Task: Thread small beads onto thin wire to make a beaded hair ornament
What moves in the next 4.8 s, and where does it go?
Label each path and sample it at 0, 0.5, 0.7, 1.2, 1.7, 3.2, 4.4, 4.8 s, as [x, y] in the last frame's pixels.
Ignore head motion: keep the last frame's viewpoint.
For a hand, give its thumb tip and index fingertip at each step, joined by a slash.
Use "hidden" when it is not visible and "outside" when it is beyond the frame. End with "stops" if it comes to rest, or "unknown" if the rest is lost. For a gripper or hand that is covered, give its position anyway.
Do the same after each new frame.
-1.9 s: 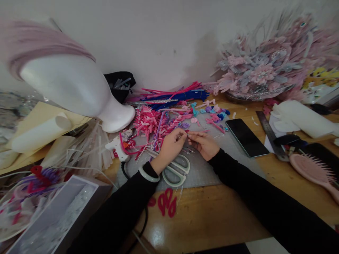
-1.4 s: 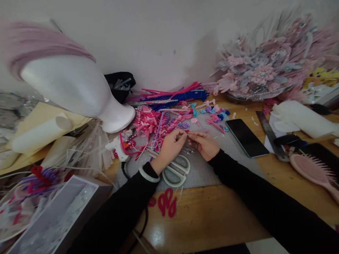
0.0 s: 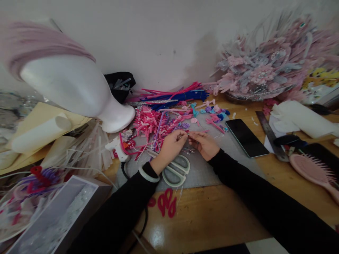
thin white beading wire: [188, 135] [187, 135] [187, 135] [188, 135] [190, 136] [196, 138] [188, 136] [187, 138]
left hand: [187, 136]/[188, 138] [185, 136]/[186, 138] [185, 136]/[185, 139] [187, 136]/[187, 139] [191, 139]/[190, 139] [190, 146]/[194, 148] [189, 137]/[185, 139] [188, 139]/[183, 139]
right hand: [189, 134]/[190, 134] [189, 134]/[190, 134] [188, 135]/[190, 134] [188, 135]/[190, 135] [188, 134]/[190, 139] [210, 119]/[214, 121] [189, 139]/[190, 141] [179, 181]/[182, 172]

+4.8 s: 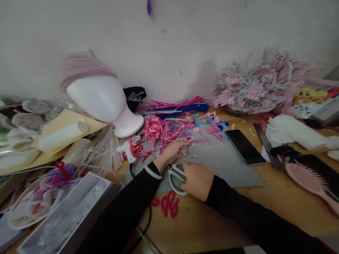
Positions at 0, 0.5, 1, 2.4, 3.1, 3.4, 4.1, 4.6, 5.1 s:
white-handled scissors: [174, 173] [225, 160] [210, 137] stops
black smartphone: [244, 146] [244, 146] [239, 142] [245, 128] stops
right hand: [181, 183]/[184, 175] [234, 164]/[231, 167] [231, 149]/[244, 136] [191, 148]/[189, 146] [190, 144]/[191, 147] [191, 144]/[192, 148] [199, 144]/[199, 139] [194, 148]/[193, 145] [191, 146]/[191, 144]

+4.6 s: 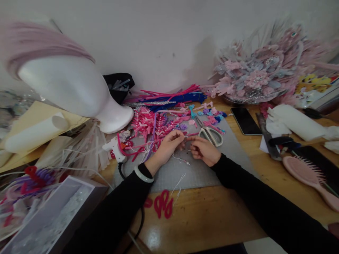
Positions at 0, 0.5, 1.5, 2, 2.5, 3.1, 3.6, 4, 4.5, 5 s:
left hand: [185, 137]/[183, 139] [185, 139]/[183, 141] [186, 139]/[184, 142] [186, 140]/[183, 142] [187, 144]/[184, 143] [187, 144]/[184, 144] [187, 140]/[184, 142] stops
right hand: [190, 144]/[188, 141] [186, 142]/[186, 140] [191, 136]/[194, 139] [193, 141]/[192, 140] [187, 141]/[194, 145] [191, 140]/[194, 142] [191, 138]/[192, 141] [189, 141]/[188, 140] stops

